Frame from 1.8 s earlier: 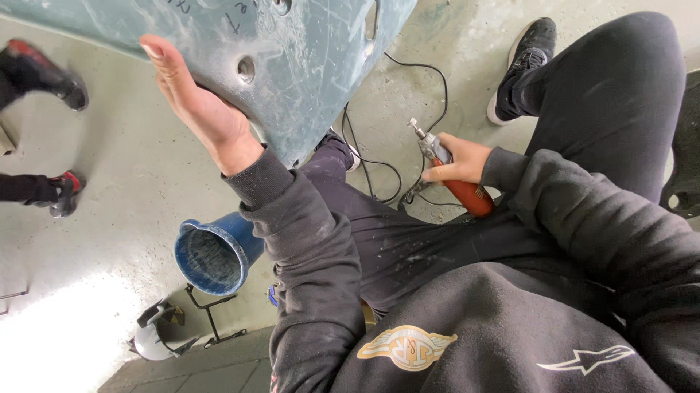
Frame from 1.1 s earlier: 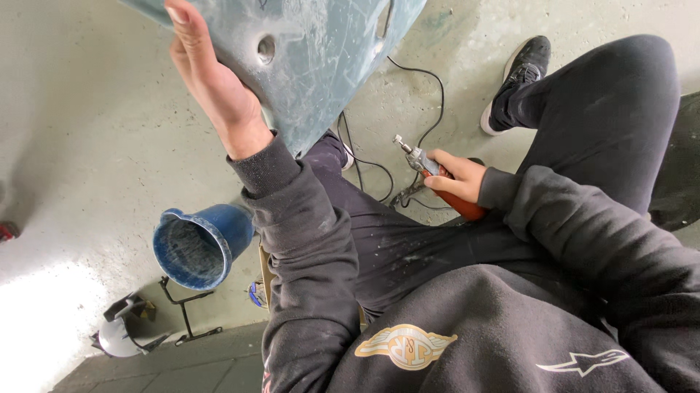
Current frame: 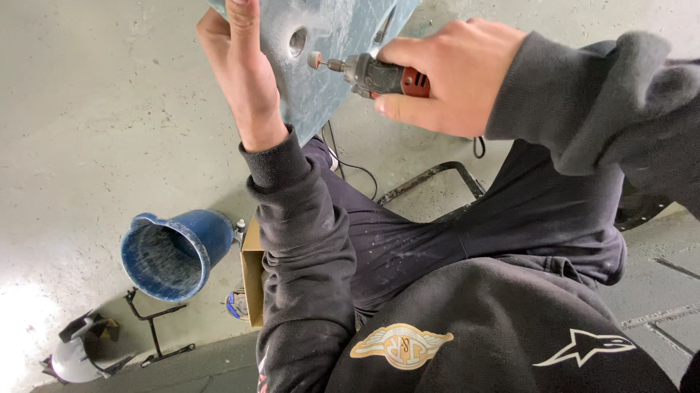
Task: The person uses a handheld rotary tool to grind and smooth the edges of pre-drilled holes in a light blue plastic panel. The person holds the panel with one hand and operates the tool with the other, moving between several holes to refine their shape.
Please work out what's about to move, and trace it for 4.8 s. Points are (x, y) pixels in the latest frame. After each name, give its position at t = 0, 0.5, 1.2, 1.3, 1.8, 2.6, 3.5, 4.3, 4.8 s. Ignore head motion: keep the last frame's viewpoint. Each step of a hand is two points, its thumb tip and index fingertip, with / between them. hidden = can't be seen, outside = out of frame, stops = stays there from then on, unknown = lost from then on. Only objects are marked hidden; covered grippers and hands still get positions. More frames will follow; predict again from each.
light blue plastic panel: (317, 44) (314, 63) (311, 67) stops
red and gray rotary tool: (407, 81) (390, 66) (384, 66) (382, 65) (379, 64) (375, 65) stops
right hand: (377, 105)/(401, 75) (367, 86)/(396, 68) (358, 85)/(401, 75) (357, 85)/(399, 72) (354, 85)/(400, 75) (349, 84)/(397, 75) (351, 85)/(396, 76) stops

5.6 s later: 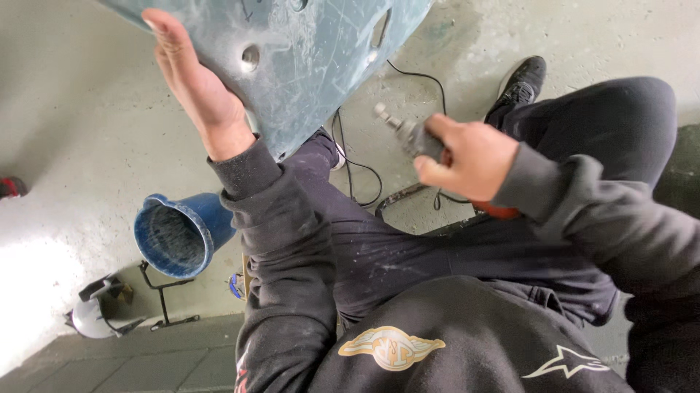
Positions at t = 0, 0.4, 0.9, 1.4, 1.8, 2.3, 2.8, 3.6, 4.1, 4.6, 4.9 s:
light blue plastic panel: (297, 57) (290, 57) (282, 46) (278, 24) (285, 43) (286, 39) (280, 42) (228, 20) (226, 30) (234, 25) (237, 24)
red and gray rotary tool: (443, 153) (401, 171) (391, 178) (314, 133) (351, 169) (396, 162) (397, 160) (342, 122) (346, 146) (346, 126) (350, 125)
left hand: (157, 25)/outside (141, 39)/(118, 24) (143, 55)/(132, 49) (163, 53)/(233, 38) (161, 59)/(206, 18) (158, 64)/(205, 11) (155, 59)/(188, 14) (184, 38)/(208, 82) (192, 41)/(208, 76) (211, 40)/(227, 77) (216, 40)/(228, 76)
right hand: (420, 157)/(440, 147) (390, 184)/(396, 168) (387, 191)/(360, 162) (294, 163)/(264, 73) (347, 189)/(307, 146) (389, 178)/(364, 147) (385, 180)/(377, 150) (342, 147)/(296, 81) (345, 163)/(308, 112) (337, 146)/(306, 72) (344, 143)/(313, 71)

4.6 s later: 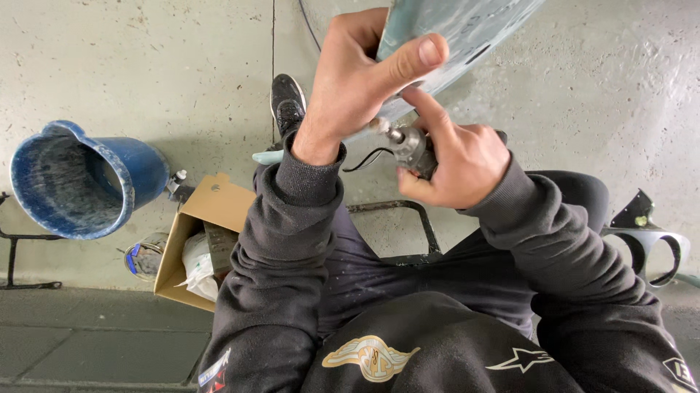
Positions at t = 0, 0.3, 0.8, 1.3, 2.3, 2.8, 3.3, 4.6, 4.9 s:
light blue plastic panel: (457, 38) (460, 38) (467, 42) (470, 42) (455, 67) (453, 74) stops
red and gray rotary tool: (424, 155) (432, 157) (432, 159) (451, 209) (481, 202) (495, 195) stops
left hand: (440, 45)/(381, 72) (443, 48)/(382, 72) (451, 54)/(387, 74) (461, 52)/(393, 74) (454, 47)/(379, 65) (460, 50)/(381, 67) stops
right hand: (400, 169)/(412, 89) (410, 168)/(422, 92) (410, 173)/(418, 93) (423, 204)/(426, 163) (452, 180)/(461, 165) (460, 166)/(470, 152) (461, 161)/(469, 143) stops

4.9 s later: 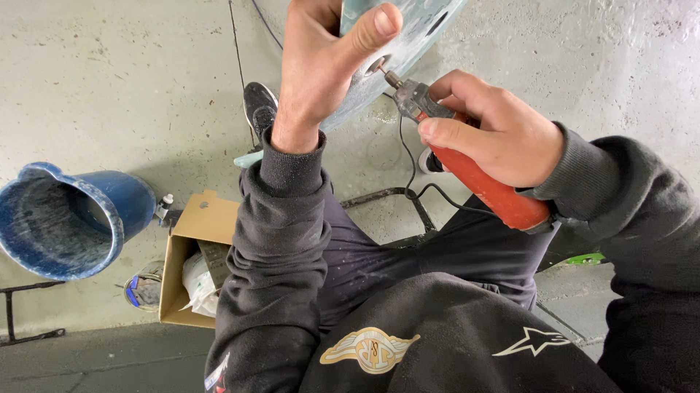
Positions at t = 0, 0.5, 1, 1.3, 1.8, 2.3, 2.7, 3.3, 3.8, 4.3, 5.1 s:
left hand: (397, 14)/(335, 47) (395, 14)/(358, 40) (397, 11)/(334, 43) (395, 9)/(334, 49) (391, 10)/(330, 46) (389, 11)/(337, 52) (391, 8)/(330, 47) stops

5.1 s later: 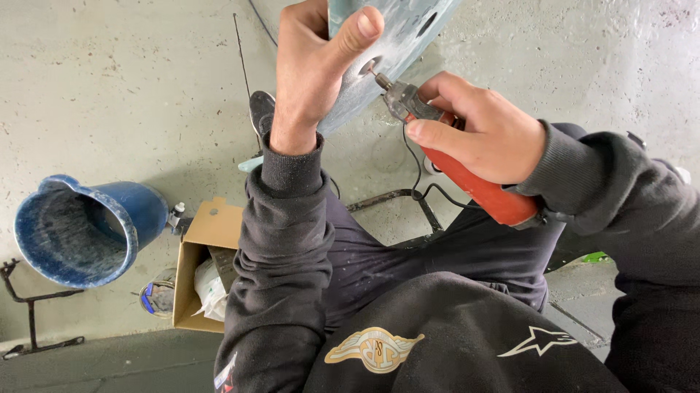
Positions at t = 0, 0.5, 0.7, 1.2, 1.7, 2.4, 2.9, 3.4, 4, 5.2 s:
red and gray rotary tool: (457, 153) (458, 153) (457, 154) (455, 153) (470, 172) (456, 170) (439, 162) (432, 163) stops
left hand: (378, 16)/(322, 51) (376, 17)/(320, 53) (375, 18)/(319, 52) (376, 15)/(320, 52) (373, 14)/(316, 52) (375, 15)/(318, 49) (372, 12)/(327, 49) (372, 13)/(343, 44) (372, 14)/(343, 45) (370, 13)/(314, 46)
right hand: (415, 128)/(423, 111) (413, 131)/(424, 112) (414, 131)/(424, 112) (412, 131)/(424, 112) (428, 156)/(440, 140) (418, 131)/(426, 153) (398, 118)/(413, 144) stops

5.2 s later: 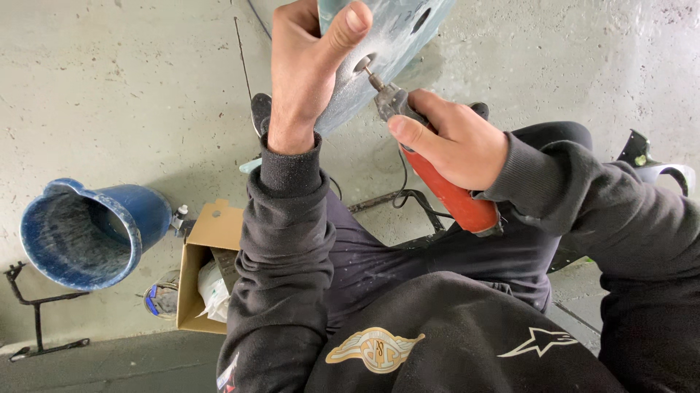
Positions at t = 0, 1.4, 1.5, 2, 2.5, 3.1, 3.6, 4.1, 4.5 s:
red and gray rotary tool: (432, 159) (425, 167) (410, 157) (396, 122) (387, 132) (393, 148) (394, 141) (397, 144) (439, 160)
left hand: (367, 12)/(313, 46) (355, 10)/(303, 46) (355, 10)/(306, 47) (352, 13)/(303, 49) (354, 15)/(310, 49) (356, 22)/(308, 52) (361, 21)/(310, 54) (357, 20)/(307, 52) (364, 20)/(311, 55)
right hand: (395, 121)/(413, 139) (392, 194)/(404, 152) (389, 171)/(381, 121) (379, 139)/(367, 64) (373, 150)/(357, 66) (378, 165)/(361, 98) (377, 156)/(365, 85) (384, 157)/(370, 105) (431, 168)/(428, 135)

